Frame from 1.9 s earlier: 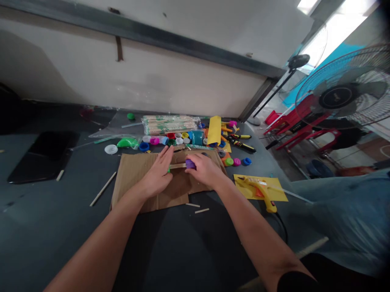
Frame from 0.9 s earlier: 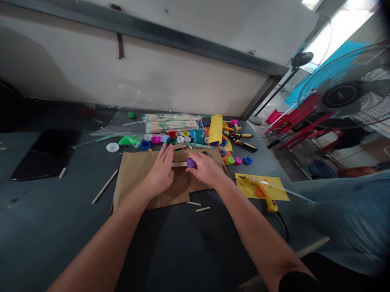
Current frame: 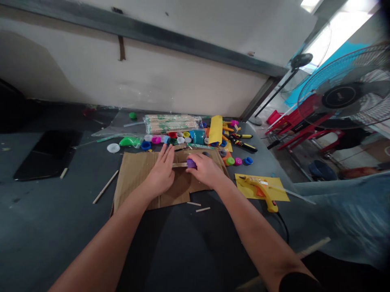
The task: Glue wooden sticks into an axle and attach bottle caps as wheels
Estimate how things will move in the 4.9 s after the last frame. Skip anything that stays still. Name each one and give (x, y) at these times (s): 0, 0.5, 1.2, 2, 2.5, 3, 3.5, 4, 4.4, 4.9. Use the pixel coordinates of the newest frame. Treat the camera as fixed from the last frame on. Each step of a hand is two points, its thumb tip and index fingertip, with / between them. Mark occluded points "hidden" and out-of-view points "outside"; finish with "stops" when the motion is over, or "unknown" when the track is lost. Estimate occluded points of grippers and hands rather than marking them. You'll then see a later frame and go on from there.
left hand: (169, 169)/(176, 146) (169, 169)/(176, 146) (170, 169)/(176, 145) (170, 169)/(175, 147) (167, 171)/(177, 146) (168, 173)/(170, 159) (166, 170)/(168, 162) (167, 168)/(170, 161) stops

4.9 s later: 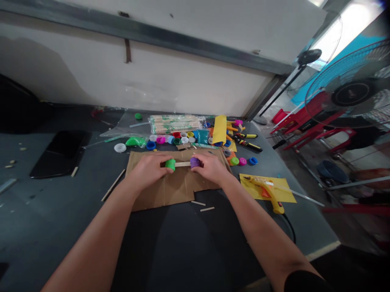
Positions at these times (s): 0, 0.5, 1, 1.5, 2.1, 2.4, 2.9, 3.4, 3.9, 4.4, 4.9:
wooden stick axle with green and purple caps: (183, 164) (183, 163) (184, 163) (193, 170) (193, 170) (193, 170) (193, 170) (193, 170) (194, 168) (189, 173) (188, 170)
yellow hot glue gun: (267, 188) (267, 188) (267, 188) (267, 188) (267, 188) (267, 188) (267, 188) (266, 187) (288, 184) (246, 159) (233, 164)
left hand: (171, 168)/(175, 159) (173, 171)/(177, 158) (173, 168)/(177, 158) (168, 150)/(169, 138) (133, 119)/(184, 117) (156, 129)/(199, 128) (174, 165)/(172, 148) (171, 171)/(171, 156) (168, 172)/(171, 159) (169, 170)/(169, 163) (175, 170)/(175, 159)
right hand: (192, 169)/(190, 159) (193, 169)/(190, 156) (194, 168)/(190, 155) (198, 159)/(201, 141) (205, 174)/(196, 167) (180, 190)/(178, 172) (272, 197)/(270, 194) (270, 197)/(275, 197) (287, 195)/(281, 191) (249, 162)/(237, 160) (232, 166)/(223, 164)

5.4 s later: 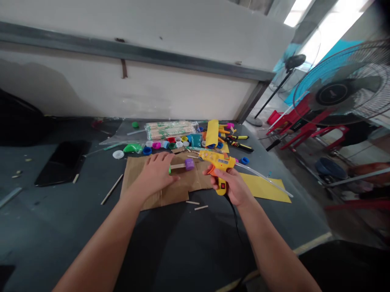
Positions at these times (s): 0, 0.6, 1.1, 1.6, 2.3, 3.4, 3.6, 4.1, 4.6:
wooden stick axle with green and purple caps: (178, 166) (177, 166) (176, 167) (176, 167) (166, 170) stops
yellow hot glue gun: (220, 165) (217, 167) (217, 167) (208, 171) (195, 172) stops
left hand: (176, 175)/(175, 157) (167, 171)/(169, 164) (167, 172)/(170, 163) (165, 173)/(167, 166) stops
right hand: (214, 170)/(210, 168) (210, 172)/(206, 171) (210, 172)/(207, 171) (201, 176)/(198, 180) (187, 178)/(189, 189) (188, 177)/(190, 189) (187, 179)/(190, 191) (189, 178)/(190, 191) (189, 176)/(190, 188)

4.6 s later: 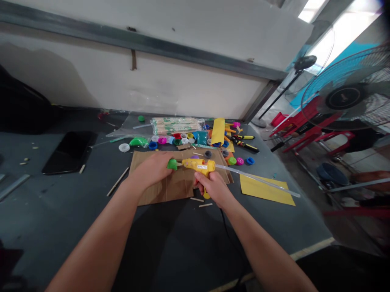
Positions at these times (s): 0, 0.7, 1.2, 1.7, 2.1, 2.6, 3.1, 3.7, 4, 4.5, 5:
yellow hot glue gun: (204, 168) (201, 169) (202, 170) (203, 170) (215, 167) (221, 165) (214, 169) (208, 170) (221, 162) (279, 184) (271, 188)
left hand: (170, 167)/(174, 164) (170, 167)/(175, 163) (171, 167)/(174, 163) (172, 167)/(173, 164) (172, 169)/(173, 163) (174, 170)/(178, 156) (173, 170)/(175, 160) (172, 169)/(174, 162) (173, 171)/(177, 159) (173, 168)/(174, 155) (172, 169)/(174, 156)
right hand: (195, 173)/(195, 185) (194, 175)/(197, 188) (195, 177)/(197, 190) (194, 177)/(196, 189) (209, 168)/(206, 175) (217, 166)/(211, 169) (207, 172)/(204, 178) (202, 173)/(199, 178) (219, 165)/(213, 166) (274, 192)/(272, 190) (268, 192)/(274, 202)

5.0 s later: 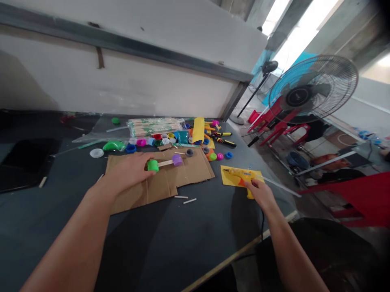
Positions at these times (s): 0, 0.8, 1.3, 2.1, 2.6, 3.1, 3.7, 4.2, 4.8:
yellow hot glue gun: (246, 178) (238, 178) stops
left hand: (153, 171)/(154, 158) (151, 172)/(152, 165) (151, 170)/(151, 168) (151, 169)/(150, 171) (152, 170)/(152, 169) (151, 169)/(153, 168) (153, 174)/(156, 163) unknown
right hand: (245, 182)/(250, 189) (188, 165)/(187, 154) (177, 166)/(174, 155) (177, 166)/(174, 156) (178, 166)/(174, 155) (178, 165)/(175, 155) (175, 168)/(172, 155) (172, 168)/(172, 155) (172, 164)/(175, 150)

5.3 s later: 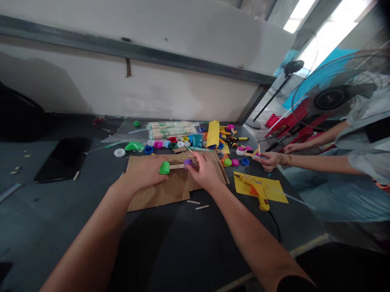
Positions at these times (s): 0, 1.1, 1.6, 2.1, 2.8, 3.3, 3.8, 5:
left hand: (166, 175)/(171, 159) (165, 176)/(170, 157) (165, 175)/(169, 157) (166, 160)/(166, 164) (159, 156)/(160, 160) (159, 160)/(159, 155) (165, 170)/(168, 163) (166, 171)/(168, 162)
right hand: (188, 165)/(190, 153) (185, 166)/(188, 154) (184, 167)/(187, 155) (181, 168)/(180, 168) (181, 168)/(181, 169) (185, 168)/(185, 157) stops

